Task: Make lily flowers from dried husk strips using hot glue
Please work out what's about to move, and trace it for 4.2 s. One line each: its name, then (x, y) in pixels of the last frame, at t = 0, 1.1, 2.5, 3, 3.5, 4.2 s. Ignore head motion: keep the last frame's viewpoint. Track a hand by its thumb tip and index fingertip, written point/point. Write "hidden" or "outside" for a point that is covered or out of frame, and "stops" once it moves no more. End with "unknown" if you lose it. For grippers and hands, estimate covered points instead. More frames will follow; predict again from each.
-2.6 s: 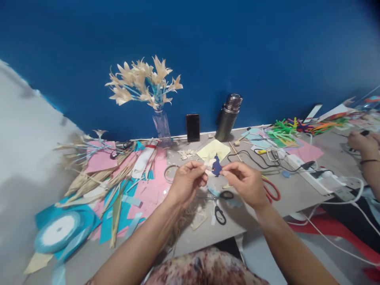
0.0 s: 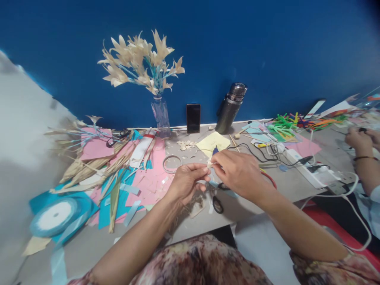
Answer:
small dried husk lily flower: (209, 165) (207, 169) (210, 171) (211, 174) (212, 174) (211, 179)
left hand: (211, 170)/(209, 169) (211, 172)/(205, 172) (213, 174)/(208, 173) (213, 175)/(210, 175) (211, 176)/(209, 177) (212, 184)/(207, 182)
right hand: (216, 162)/(216, 166) (207, 173)/(212, 176) (209, 173)/(211, 174) (209, 176)/(212, 175) (207, 177)/(212, 174) (207, 186)/(211, 181)

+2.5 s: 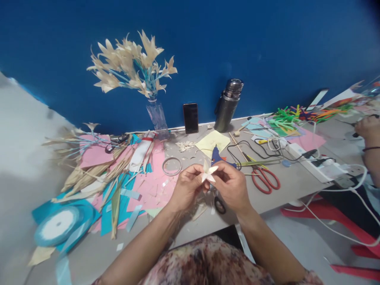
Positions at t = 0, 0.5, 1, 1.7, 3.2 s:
small dried husk lily flower: (208, 173) (209, 176) (211, 175) (209, 181) (205, 172)
left hand: (211, 176)/(206, 175) (210, 177)/(208, 177) (210, 178)/(208, 179) (211, 187)/(205, 185) (204, 173)/(204, 177)
right hand: (207, 175)/(210, 176) (207, 178)/(210, 176) (205, 179)/(211, 175) (206, 189)/(210, 183) (210, 179)/(205, 179)

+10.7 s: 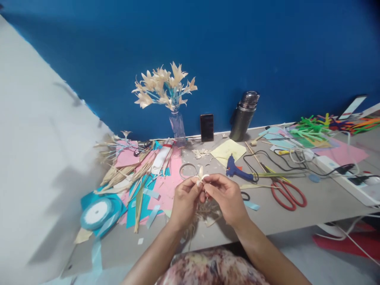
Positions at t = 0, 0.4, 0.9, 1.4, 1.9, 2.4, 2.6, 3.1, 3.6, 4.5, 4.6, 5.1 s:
blue hot glue gun: (233, 169) (233, 169) (233, 169) (233, 167) (251, 152) (267, 150) (264, 155) (256, 164) (254, 164) stops
small dried husk lily flower: (201, 177) (203, 181) (200, 174) (209, 149) (214, 150) (205, 142) (215, 144) (221, 148) stops
left hand: (203, 180)/(203, 189) (205, 186)/(204, 189) (205, 182)/(203, 188) (213, 152)/(207, 155) (216, 150)/(212, 150) (208, 142)/(204, 145) (217, 146)/(214, 150) (228, 151)/(221, 156) (228, 151)/(220, 156) stops
right hand: (203, 183)/(203, 182) (206, 186)/(206, 187) (229, 173)/(227, 176) (239, 175)/(241, 171) (254, 157)/(249, 158) (268, 157)/(256, 157) (264, 165)/(250, 164) (253, 173)/(241, 174) stops

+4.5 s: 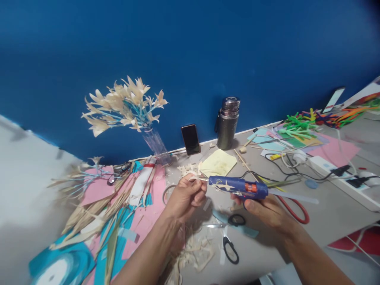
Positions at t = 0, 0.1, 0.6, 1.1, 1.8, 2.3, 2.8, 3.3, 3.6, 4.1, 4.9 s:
blue hot glue gun: (241, 188) (239, 187) (241, 187) (231, 174) (204, 202) stops
small dried husk lily flower: (198, 177) (197, 176) (198, 176) (194, 173) (200, 190) (204, 190) (200, 195) (197, 200) (191, 204) (190, 208) (192, 211)
left hand: (205, 182)/(200, 185) (205, 182)/(200, 186) (204, 181)/(199, 185) (201, 181)/(198, 186) (206, 191)/(201, 196) (205, 194)/(201, 199) (202, 196)/(202, 203) (197, 204)/(198, 208) (194, 210)/(195, 215) (194, 215)/(195, 217) (193, 217)/(194, 221)
right hand: (241, 201)/(231, 200) (241, 202)/(231, 200) (241, 200)/(233, 200) (232, 184)/(230, 183) (207, 190)/(220, 192) (209, 191)/(219, 195) (206, 195)/(218, 200) (201, 202)/(213, 205) (196, 208)/(207, 212) (198, 210)/(204, 216) (217, 208)/(220, 214)

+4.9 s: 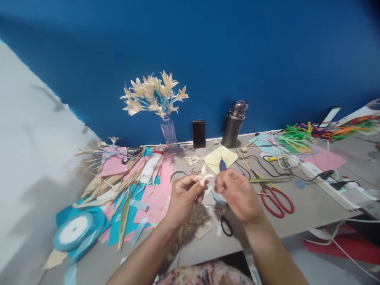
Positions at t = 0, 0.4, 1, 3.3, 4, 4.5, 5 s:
small dried husk lily flower: (205, 178) (197, 172) (200, 180) (178, 213) (180, 194) (189, 186) (179, 178)
left hand: (206, 181)/(206, 186) (201, 179)/(202, 184) (204, 188)/(204, 191) (177, 217)/(183, 217) (174, 194)/(178, 196) (183, 187)/(186, 190) (179, 181)/(177, 186)
right hand: (226, 175)/(226, 183) (232, 180)/(230, 183) (228, 187)/(235, 205) (291, 206)/(285, 207) (246, 192)/(244, 191) (231, 186)/(229, 189) (204, 156)/(203, 158)

